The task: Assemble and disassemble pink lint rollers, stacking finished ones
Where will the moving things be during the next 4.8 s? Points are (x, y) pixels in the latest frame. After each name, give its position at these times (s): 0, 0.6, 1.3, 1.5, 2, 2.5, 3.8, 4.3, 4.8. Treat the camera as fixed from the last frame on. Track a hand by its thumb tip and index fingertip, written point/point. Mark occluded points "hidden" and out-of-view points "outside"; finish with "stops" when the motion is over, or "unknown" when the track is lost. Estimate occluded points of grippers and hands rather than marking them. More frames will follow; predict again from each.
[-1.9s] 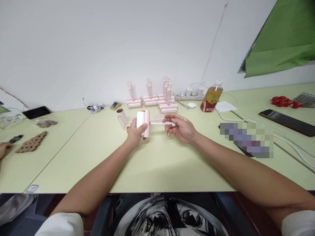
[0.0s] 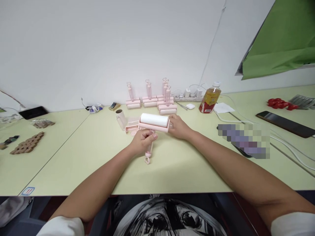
pink lint roller with heart-loop handle: (153, 128) (156, 132) (157, 132) (157, 132) (156, 133) (159, 136) (157, 135) (157, 133) (158, 125)
translucent roller cover: (162, 117) (163, 116) (160, 121) (160, 122) (161, 122) (163, 124) (159, 128) (161, 128) (164, 129)
left hand: (158, 135)/(148, 142) (160, 139)/(148, 143) (160, 140)/(148, 145) (161, 142)/(149, 145) (159, 144)/(148, 146) (160, 147)/(149, 147) (159, 145)/(148, 145) (157, 133)/(148, 142) (156, 124)/(153, 121)
right hand: (167, 128)/(164, 121) (171, 117)/(168, 114) (167, 124)/(164, 119) (168, 126)/(164, 120) (169, 129)/(164, 119) (168, 126)/(161, 116) (162, 133)/(157, 120) (162, 129)/(157, 122) (169, 117)/(156, 125)

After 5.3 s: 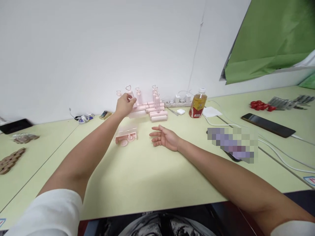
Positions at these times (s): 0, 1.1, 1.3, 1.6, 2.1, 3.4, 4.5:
pink lint roller with heart-loop handle: (134, 107) (142, 113) stops
white adhesive roll: (111, 129) (111, 129) (111, 129) (112, 128) (153, 131) (151, 135) (152, 135)
pink heart-loop handle cap: (131, 137) (131, 137) (131, 137) (131, 137) hidden (102, 140) (112, 139)
left hand: (135, 99)/(132, 99) (132, 106)/(129, 105) (118, 116)/(113, 114) (114, 123)/(110, 120) (145, 134)/(142, 133) (105, 139)/(101, 142) (115, 140)/(111, 139)
right hand: (158, 125)/(153, 128) (154, 129)/(151, 130) (154, 130)/(151, 130) (154, 130)/(151, 131) (156, 130)/(154, 129) (154, 132)/(155, 131) (153, 133)/(155, 131)

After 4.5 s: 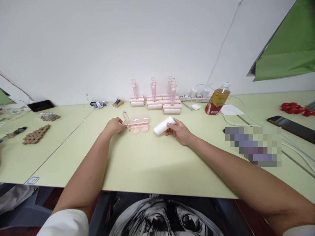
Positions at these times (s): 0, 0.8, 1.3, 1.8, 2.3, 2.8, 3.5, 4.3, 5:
white adhesive roll: (164, 126) (168, 127) (172, 133) (170, 141) (170, 142) (170, 139) (171, 140) (168, 132) (163, 127)
round pink end cap: (144, 129) (147, 132) (145, 132) (154, 129) (159, 133) (160, 131) (162, 131) hidden hidden
round pink end cap: (136, 131) hidden hidden hidden hidden hidden (137, 131) (150, 131) (150, 124)
left hand: (126, 127)/(123, 126) (145, 135)/(142, 138) (148, 121)/(151, 121) (157, 127)/(150, 131) (161, 134)/(158, 132) (162, 138)/(156, 120) (137, 133)/(135, 135) (153, 129)/(149, 127) (149, 124)/(144, 129)
right hand: (166, 124)/(167, 123) (170, 119)/(169, 123) (168, 124)/(164, 128) (164, 135)/(160, 138) (163, 136)/(159, 139) (165, 130)/(161, 136) (163, 127)/(159, 131) (169, 121)/(166, 123) (169, 125)/(168, 123)

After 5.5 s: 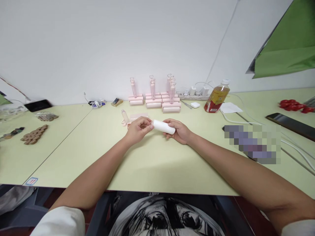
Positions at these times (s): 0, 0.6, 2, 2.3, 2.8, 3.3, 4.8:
white adhesive roll: (164, 127) (165, 124) (158, 132) (158, 134) (158, 134) (155, 134) (164, 140)
pink roller housing: hidden hidden (144, 134) (145, 134) (149, 136) (147, 136) (160, 147)
left hand: (153, 126)/(149, 127) (145, 127)/(150, 117) (147, 126)/(148, 120) (148, 120)/(151, 121) (152, 121)/(152, 121) (153, 120)/(152, 120) (151, 138)/(157, 137)
right hand: (167, 125)/(164, 123) (169, 122)/(166, 120) (163, 127)/(163, 124) (161, 128)/(159, 125) (157, 131)/(158, 125) (155, 140)/(156, 124) (161, 142)/(157, 133)

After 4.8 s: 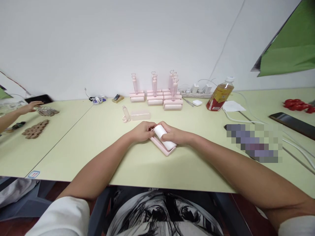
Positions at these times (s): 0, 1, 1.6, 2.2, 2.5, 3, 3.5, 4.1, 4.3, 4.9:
white adhesive roll: (165, 137) (160, 137) (159, 134) (159, 135) (159, 134) (169, 121) stops
pink roller housing: (160, 144) (157, 143) (159, 142) (158, 142) (158, 141) (164, 125) stops
left hand: (151, 134)/(157, 134) (151, 133)/(161, 124) (161, 129)/(162, 122) (161, 130)/(160, 124) (160, 128)/(158, 119) (129, 110)/(121, 108) (130, 111)/(125, 113) stops
right hand: (161, 139)/(157, 130) (160, 142)/(155, 124) (159, 137)/(155, 123) (159, 138)/(154, 124) (159, 136)/(155, 123) (167, 122)/(169, 115) stops

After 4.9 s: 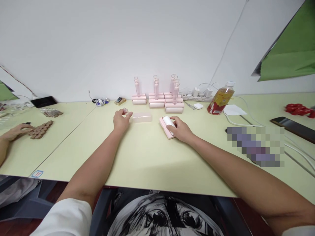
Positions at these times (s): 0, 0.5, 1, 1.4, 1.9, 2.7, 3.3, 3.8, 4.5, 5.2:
clear pink handle tube: (125, 113) (123, 114) (149, 121) (159, 123) (159, 134) (161, 133) (160, 138) (161, 139) (160, 136) (160, 132)
pink heart-loop handle cap: hidden hidden (147, 131) (151, 136) (151, 129) (156, 131) (157, 136) (157, 138) (154, 133) (149, 133)
left hand: (131, 113)/(127, 114) (128, 116)/(126, 112) (152, 124)/(149, 119) (157, 130)/(155, 120) (154, 123)/(151, 118) (159, 128)/(157, 132) (160, 135)/(151, 140) (160, 137)/(151, 141) (156, 129)/(148, 136) (155, 136)/(153, 136)
right hand: (168, 126)/(169, 119) (168, 126)/(169, 119) (164, 129)/(164, 120) (167, 128)/(167, 123) (158, 139)/(158, 137) (158, 137)/(160, 139) (157, 142)/(162, 144) (157, 145)/(163, 146) (158, 136)/(160, 138) (171, 120)/(166, 125)

